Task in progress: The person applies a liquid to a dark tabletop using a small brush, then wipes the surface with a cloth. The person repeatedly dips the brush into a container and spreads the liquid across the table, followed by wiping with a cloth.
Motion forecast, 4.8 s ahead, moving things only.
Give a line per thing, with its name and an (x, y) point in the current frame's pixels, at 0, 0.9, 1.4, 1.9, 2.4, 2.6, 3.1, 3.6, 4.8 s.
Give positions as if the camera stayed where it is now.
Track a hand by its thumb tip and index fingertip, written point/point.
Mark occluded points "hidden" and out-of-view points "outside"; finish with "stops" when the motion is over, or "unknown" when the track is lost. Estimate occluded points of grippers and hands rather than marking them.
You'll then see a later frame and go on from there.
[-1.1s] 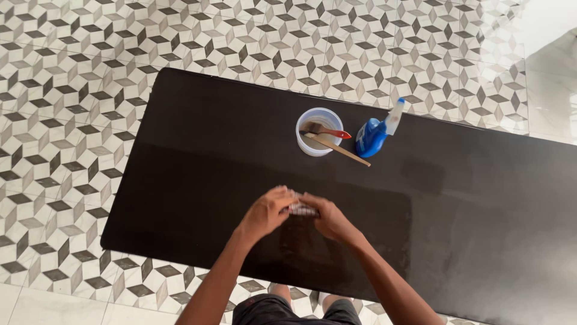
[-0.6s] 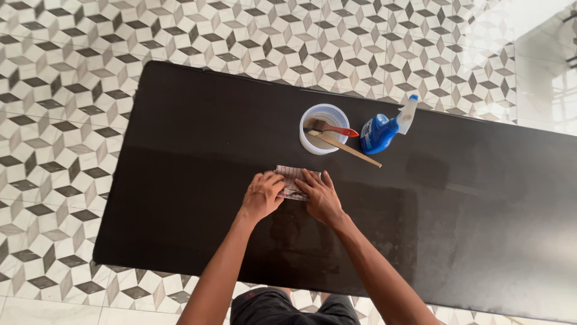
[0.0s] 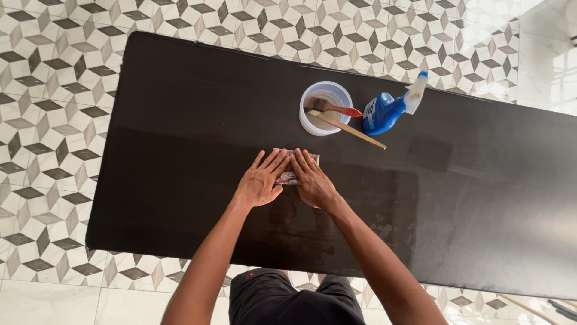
folded checkered cloth: (295, 167) (291, 199) (284, 231) (278, 258) (276, 272) (278, 261) (289, 210) (292, 172) (296, 274)
left hand: (280, 186)/(288, 158) (273, 217)/(282, 189) (267, 250)/(276, 220) (261, 279)/(270, 249) (257, 294)/(267, 263) (259, 282)/(269, 252) (271, 227)/(280, 199) (277, 187)/(285, 162) (284, 297)/(289, 264)
right hand: (302, 184)/(294, 155) (296, 217)/(289, 187) (292, 248)/(283, 219) (283, 272)/(277, 245) (282, 281)/(274, 258) (283, 270)/(277, 247) (297, 224)/(289, 196) (302, 186)/(293, 160) (295, 288)/(296, 260)

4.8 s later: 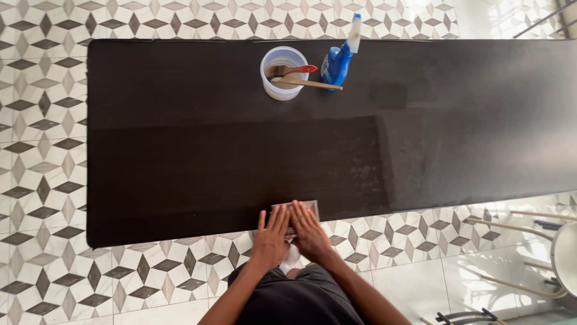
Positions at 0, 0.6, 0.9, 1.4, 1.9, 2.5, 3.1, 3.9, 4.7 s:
folded checkered cloth: (295, 218) (310, 203) (309, 147) (311, 193) (299, 146) (300, 137) (331, 129) (342, 180) (331, 211)
left hand: (289, 241)/(287, 210) (305, 226)/(302, 195) (299, 163)/(299, 139) (304, 213)/(300, 187) (297, 152)/(287, 135) (297, 144)/(289, 126) (332, 139)/(321, 119) (345, 193)/(335, 172) (336, 227)/(321, 205)
right hand: (297, 232)/(292, 207) (307, 221)/(310, 190) (303, 160)/(306, 136) (306, 209)/(308, 183) (294, 160)/(293, 138) (298, 146)/(297, 126) (332, 141)/(329, 118) (343, 195)/(339, 172) (333, 224)/(327, 201)

